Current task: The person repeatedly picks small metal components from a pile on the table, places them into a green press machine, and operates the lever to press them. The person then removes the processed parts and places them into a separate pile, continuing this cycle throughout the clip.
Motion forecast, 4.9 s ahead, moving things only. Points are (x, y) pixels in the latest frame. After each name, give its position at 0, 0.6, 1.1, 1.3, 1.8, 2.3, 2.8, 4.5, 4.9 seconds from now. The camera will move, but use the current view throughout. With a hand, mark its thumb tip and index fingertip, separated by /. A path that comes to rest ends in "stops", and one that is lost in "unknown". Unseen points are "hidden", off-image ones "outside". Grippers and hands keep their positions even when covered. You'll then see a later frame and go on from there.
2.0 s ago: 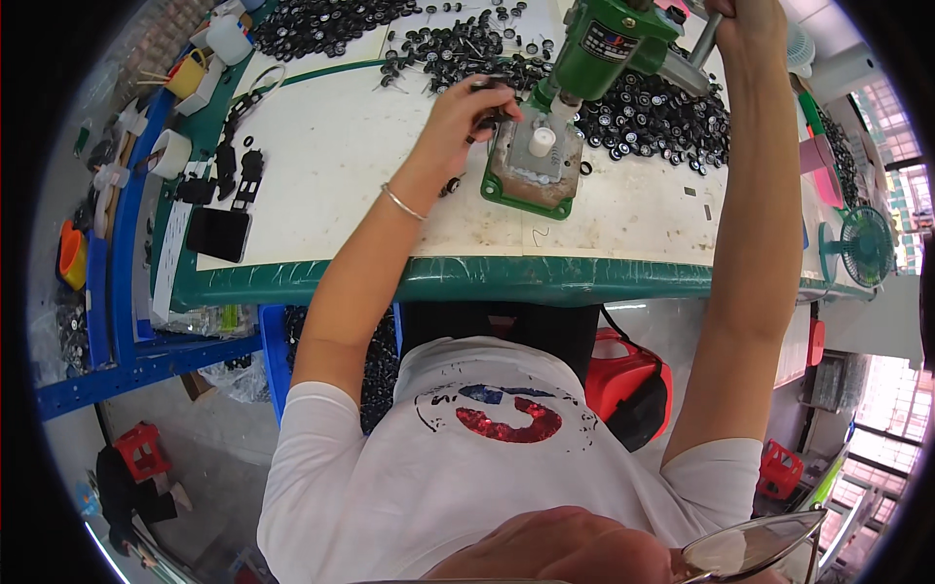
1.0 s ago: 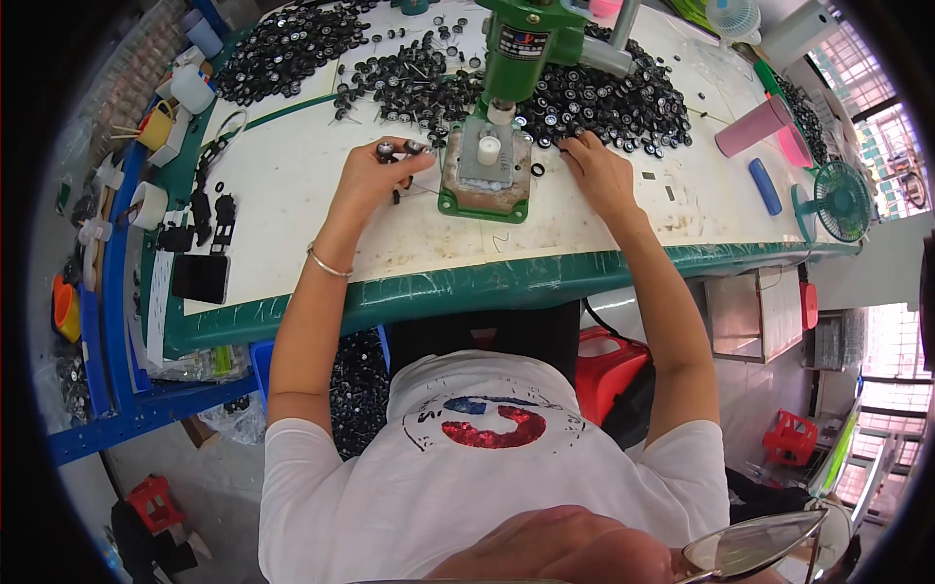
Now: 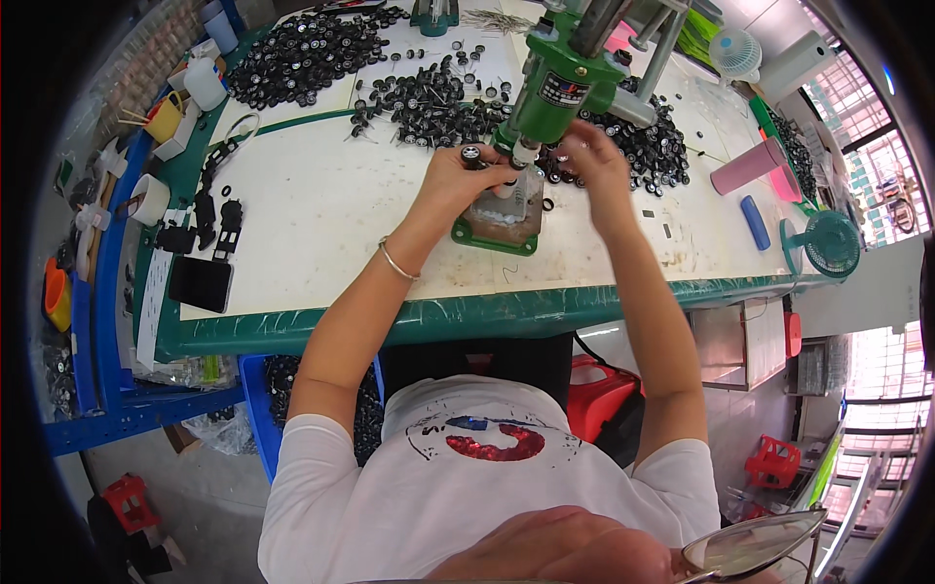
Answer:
metal press lever with red knob: (662, 53) (651, 72) (658, 89) (666, 101) (654, 74) (665, 48) stops
bunch of black wheel-and-axle assemblies: (475, 155) (483, 153) (480, 155) (481, 158) (471, 143) (379, 194) (390, 195) (438, 179) (427, 182)
small black toy wheel: hidden hidden hidden hidden hidden hidden (586, 186) (505, 179) (508, 178)
left hand: (514, 172)/(505, 169) (518, 171)/(514, 163) (512, 172)/(507, 166) (511, 178)/(509, 170) (494, 152)/(492, 157) (401, 209)/(399, 204) (411, 205)/(399, 202) (448, 180)/(468, 164) (466, 191)/(470, 175)
right hand: (566, 142)/(563, 124) outside (755, 6)/(743, 49) (771, 66)/(750, 107) outside/(700, 0) (696, 81)/(671, 82) (578, 187)/(581, 182) (510, 175)/(506, 166) (541, 189)/(536, 183)

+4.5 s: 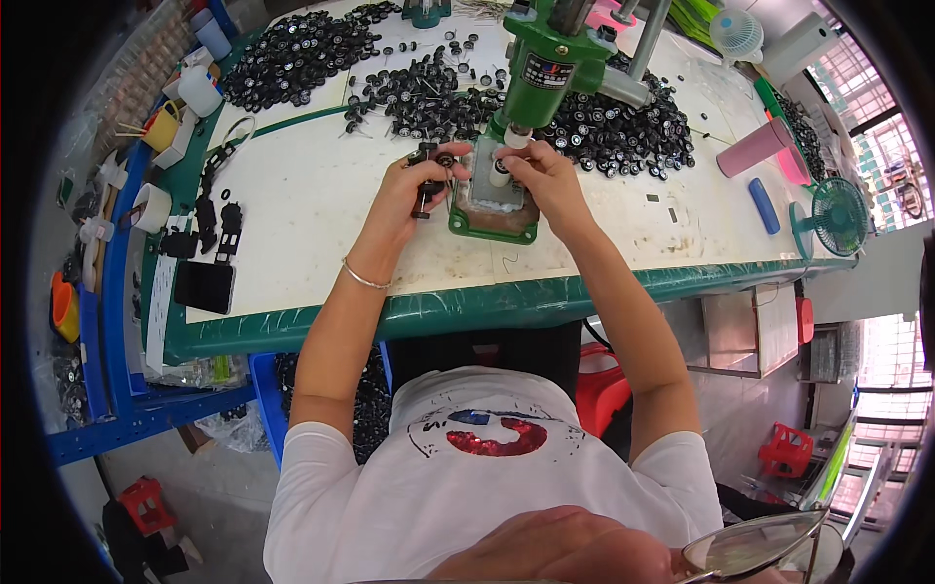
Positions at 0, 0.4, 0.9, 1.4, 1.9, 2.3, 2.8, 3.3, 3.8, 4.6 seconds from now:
bunch of black wheel-and-axle assemblies: (432, 169) (422, 173) (455, 216) (330, 400) hidden hidden hidden hidden hidden hidden
pile of black wheels with metal axles: (421, 99) (421, 99) (421, 99) (421, 99) (421, 99) (434, 105) (450, 108) (436, 139) (432, 147) (442, 131)
left hand: (442, 171)/(464, 153) (461, 180)/(465, 164) (484, 225)/(485, 204) (345, 406)/(340, 402) (370, 223)/(368, 200) (369, 83)/(349, 78) (421, 95)/(420, 94) (422, 141)/(413, 129) (393, 197)/(353, 179) (434, 182)/(396, 157)
right hand: (507, 162)/(502, 153) (539, 174)/(535, 169) (511, 230)/(506, 234) (539, 208)/(525, 216) (539, 208)/(526, 215) (542, 218)/(532, 226) (544, 213)/(533, 221) (530, 200)/(519, 208) (526, 203)/(515, 211) (530, 214)/(517, 222)

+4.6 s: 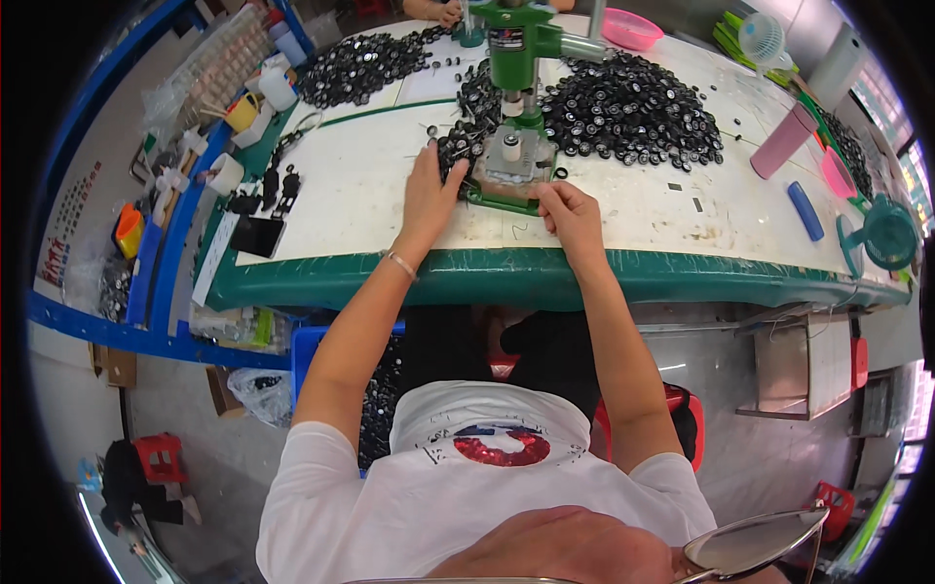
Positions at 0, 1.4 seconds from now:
left hand: (459, 167)/(431, 148) (528, 230)/(530, 227)
right hand: (539, 190)/(529, 200) (528, 244)/(527, 247)

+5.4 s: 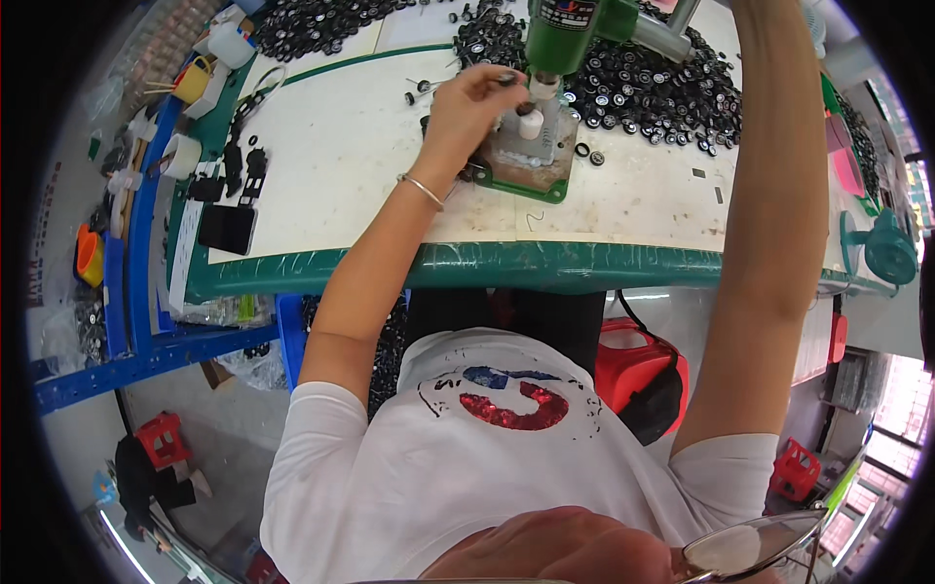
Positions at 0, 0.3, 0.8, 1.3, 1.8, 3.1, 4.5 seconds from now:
bunch of black wheel-and-axle assemblies: (508, 82) (398, 141) (436, 178) (456, 127) (470, 118) (503, 104) (419, 172)
small black toy wheel: hidden hidden (649, 134) (583, 137) (534, 119) (533, 123) hidden
black wheel with metal axle: hidden hidden hidden (495, 116) (510, 105) (539, 108) hidden
left hand: (513, 94)/(514, 84) (415, 156)/(419, 149) (456, 177)/(453, 170) (493, 132)/(486, 126) (511, 118)/(506, 109) (544, 112)/(541, 101) (433, 178)/(433, 168)

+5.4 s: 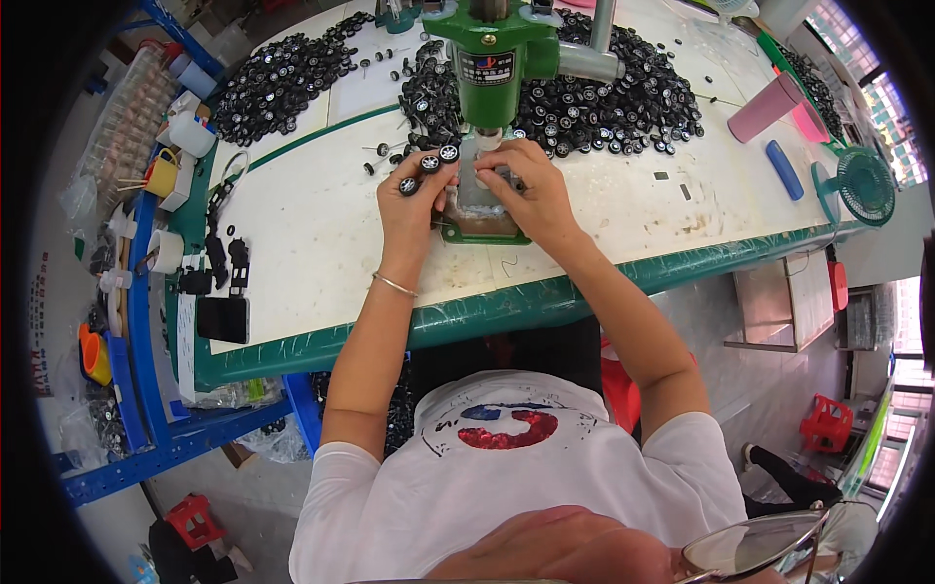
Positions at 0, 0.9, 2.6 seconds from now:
metal press lever with red knob: (603, 22) (619, 17) (616, 42)
bunch of black wheel-and-axle assemblies: (419, 175) (460, 156) (454, 167)
black wheel with metal axle: (449, 153) (492, 152) (488, 160)
left hand: (456, 163)/(453, 158) (497, 156)/(492, 145) (491, 165)/(482, 157)
right hand: (484, 178)/(488, 161) outside outside

